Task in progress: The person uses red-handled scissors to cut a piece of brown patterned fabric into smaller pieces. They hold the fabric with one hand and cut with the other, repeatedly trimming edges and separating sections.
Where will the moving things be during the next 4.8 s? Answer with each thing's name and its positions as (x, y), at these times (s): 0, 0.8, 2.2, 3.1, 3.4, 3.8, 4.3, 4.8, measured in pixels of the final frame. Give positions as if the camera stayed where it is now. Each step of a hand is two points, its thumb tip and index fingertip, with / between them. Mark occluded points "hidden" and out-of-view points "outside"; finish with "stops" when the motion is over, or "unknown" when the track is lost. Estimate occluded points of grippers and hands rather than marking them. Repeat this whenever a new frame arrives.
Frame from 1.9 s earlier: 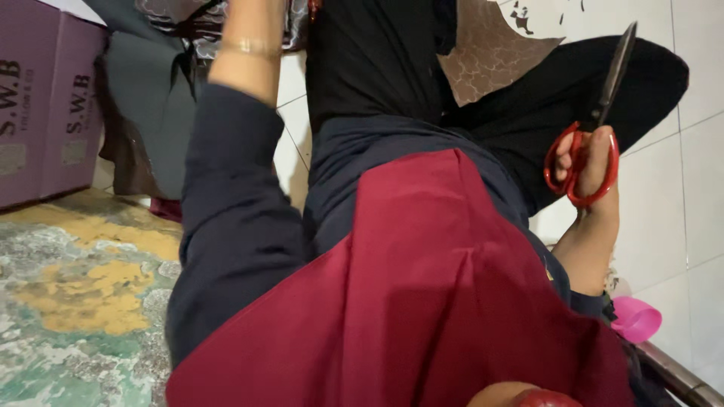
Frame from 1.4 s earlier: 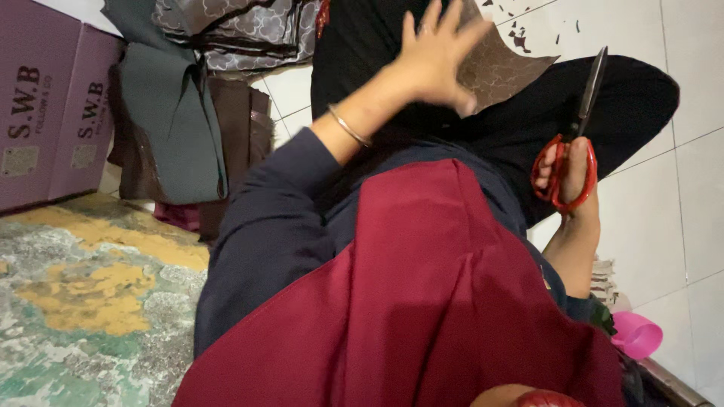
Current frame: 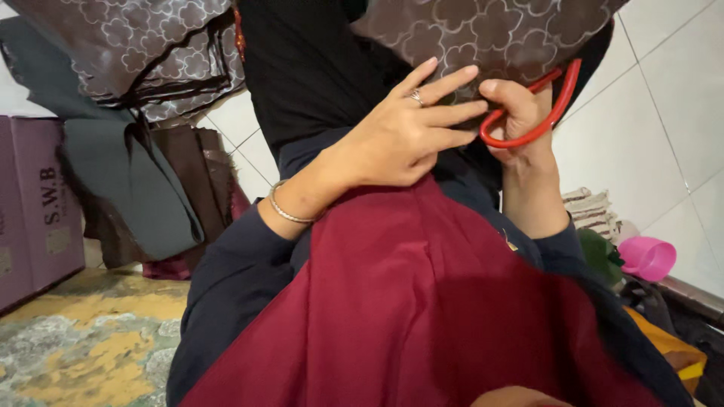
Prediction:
red-handled scissors: (537, 104) (574, 64) (571, 36) (602, 38) (592, 38) (578, 48) (552, 72) (516, 137)
brown flower-patterned fabric sheet: (486, 34) (408, 67) (392, 80) (384, 45) (417, 32) (382, 50) (432, 51) (372, 52)
left hand: (441, 139)/(473, 130) (425, 89)/(435, 79) (307, 27)/outside (285, 131)/(338, 47) (430, 124)/(459, 52) (473, 98)/(458, 77) (464, 92)/(474, 84) (426, 86)/(403, 126)
right hand: (494, 87)/(501, 39) (500, 78)/(513, 43) (519, 21)/(535, 14) outside (528, 13)/outside (501, 55)/(514, 29) (474, 95)/(490, 59) (495, 170)/(494, 138)

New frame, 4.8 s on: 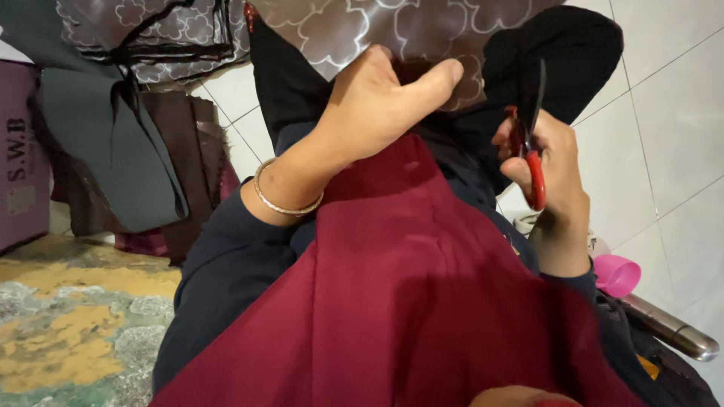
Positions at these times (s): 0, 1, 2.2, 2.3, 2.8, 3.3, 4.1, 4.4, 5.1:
red-handled scissors: (529, 141) (504, 140) (508, 137) (508, 135) (517, 140) (523, 138) (523, 123) (502, 127) (523, 149)
brown flower-patterned fabric sheet: (396, 28) (429, 41) (444, 23) (445, 22) (459, 26) (474, 18) (511, 18) (515, 35) (503, 58)
left hand: (450, 72)/(419, 113) (478, 91)/(450, 118) (481, 82)/(477, 76) (483, 79)/(481, 66) (497, 87)/(478, 99) (518, 79)/(508, 76) (506, 39)/outside (486, 47)/(485, 38) (491, 80)/(508, 19)
right hand: (506, 172)/(503, 140) (492, 181)/(490, 161) (504, 170)/(491, 155) (504, 172)/(492, 154) (513, 175)/(503, 160) (511, 169)/(502, 157) (507, 151)/(508, 152) (480, 158)/(484, 150) (512, 185)/(508, 164)

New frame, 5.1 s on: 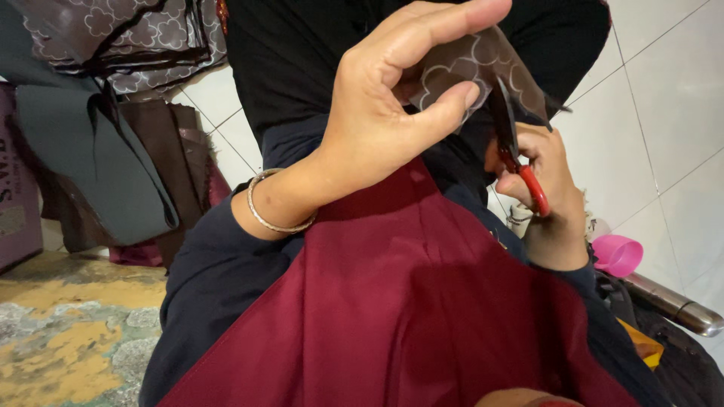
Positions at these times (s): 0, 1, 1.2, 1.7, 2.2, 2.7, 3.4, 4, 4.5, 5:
red-handled scissors: (511, 153) (506, 159) (505, 157) (504, 159) (500, 153) (506, 150) (503, 147) (503, 142) (499, 135) (506, 126)
brown flower-patterned fabric sheet: (481, 68) (474, 79) (471, 78) (473, 80) (474, 73) (480, 64) (485, 65) (484, 60) (484, 53) (497, 43)
left hand: (470, 90)/(482, 27) (461, 99)/(498, 44) (460, 99)/(496, 41) (466, 99)/(496, 45) (468, 99)/(493, 44) (470, 93)/(499, 34) (472, 95)/(505, 38) (474, 92)/(509, 28) (475, 79)/(508, 7) (474, 76)/outside
right hand: (500, 193)/(497, 167) (500, 199)/(503, 181) (497, 198)/(494, 175) (498, 193)/(492, 179) (491, 184)/(487, 173) (498, 185)/(495, 170) (495, 179)/(486, 164) (499, 176)/(473, 117) (495, 162)/(482, 150) (501, 150)/(491, 154)

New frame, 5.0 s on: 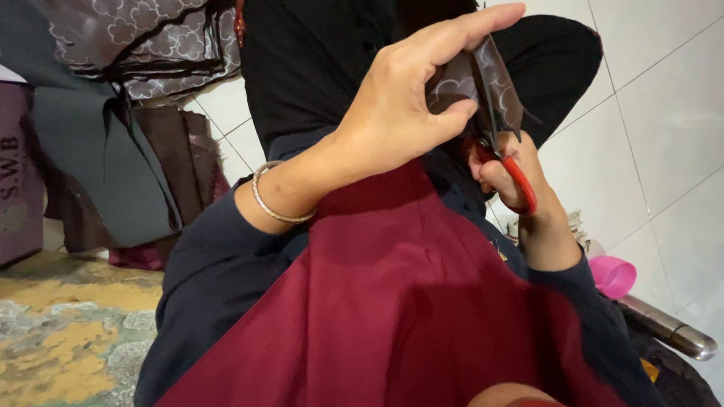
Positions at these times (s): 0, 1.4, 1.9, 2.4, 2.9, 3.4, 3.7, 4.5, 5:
red-handled scissors: (496, 147) (522, 101) (544, 97) (557, 96) (535, 98) (467, 132) stops
brown flower-patterned fabric sheet: (473, 70) (427, 20) stops
small brown fabric cutout with flower outline: hidden (458, 121) (470, 113) (473, 113) (443, 70) (398, 28) (414, 25) stops
left hand: (461, 99)/(502, 17) (448, 127)/(492, 19) (476, 126)/(509, 56) (466, 113)/(499, 72) (446, 79)/(464, 60) (417, 35)/(427, 2) (432, 32)/outside (434, 37)/(452, 1) (434, 36)/outside
right hand: (490, 170)/(482, 174) (481, 120)/(484, 109) (493, 110)/(494, 111) (506, 108)/(501, 118) (495, 113)/(487, 113) (440, 157)/(446, 147) (442, 158)/(451, 147) (444, 160)/(455, 149) (446, 167)/(455, 149)

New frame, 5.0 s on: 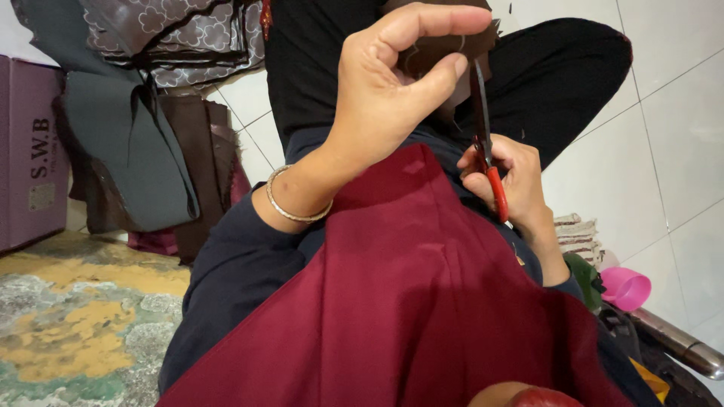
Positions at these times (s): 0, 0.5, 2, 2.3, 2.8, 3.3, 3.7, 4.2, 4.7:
red-handled scissors: (484, 149) (487, 145) (513, 150) (520, 151) (525, 157) (521, 148) (520, 147) stops
small brown fabric cutout with flower outline: (443, 47) (448, 39) (479, 49) (489, 47) (498, 52) (510, 65) (508, 84) (507, 84) (500, 87)
left hand: (458, 60)/(471, 28) (461, 48)/(476, 17) (477, 63)/(510, 18) (481, 64)/(525, 16) (496, 70)/(533, 23) (508, 89)/(505, 31) (514, 100)/(496, 59) (514, 100)/(503, 44) (507, 106)/(507, 26)
right hand: (460, 180)/(469, 162) (467, 178)/(467, 160) (494, 181)/(507, 170) (502, 184)/(517, 174) (532, 198)/(509, 174) (520, 193)/(491, 161) (527, 189)/(485, 160) (534, 192)/(493, 169) (528, 193)/(497, 175)

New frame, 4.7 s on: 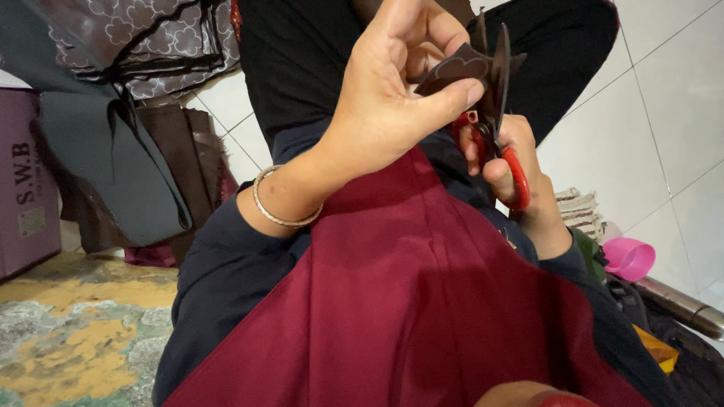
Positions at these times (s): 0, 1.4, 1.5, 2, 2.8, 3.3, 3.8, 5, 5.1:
red-handled scissors: (493, 133) (505, 129) (506, 129) (504, 132) (500, 135) (497, 135) (496, 131) (526, 110) (542, 94)
left hand: (471, 87)/(460, 0) (477, 78)/(476, 51) (481, 80)/(478, 62) (479, 99)/(467, 94) (487, 91)/(458, 100) (486, 84)/(467, 96) (492, 83)/(471, 100) (476, 88)/(448, 86) (479, 90)/(446, 90)
right hand: (506, 176)/(477, 159) (508, 175)/(474, 124) (504, 175)/(474, 135) (506, 175)/(478, 147) (509, 182)/(473, 145) (506, 175)/(482, 161) (500, 169)/(475, 156) (536, 155)/(493, 137) (544, 151)/(493, 114)

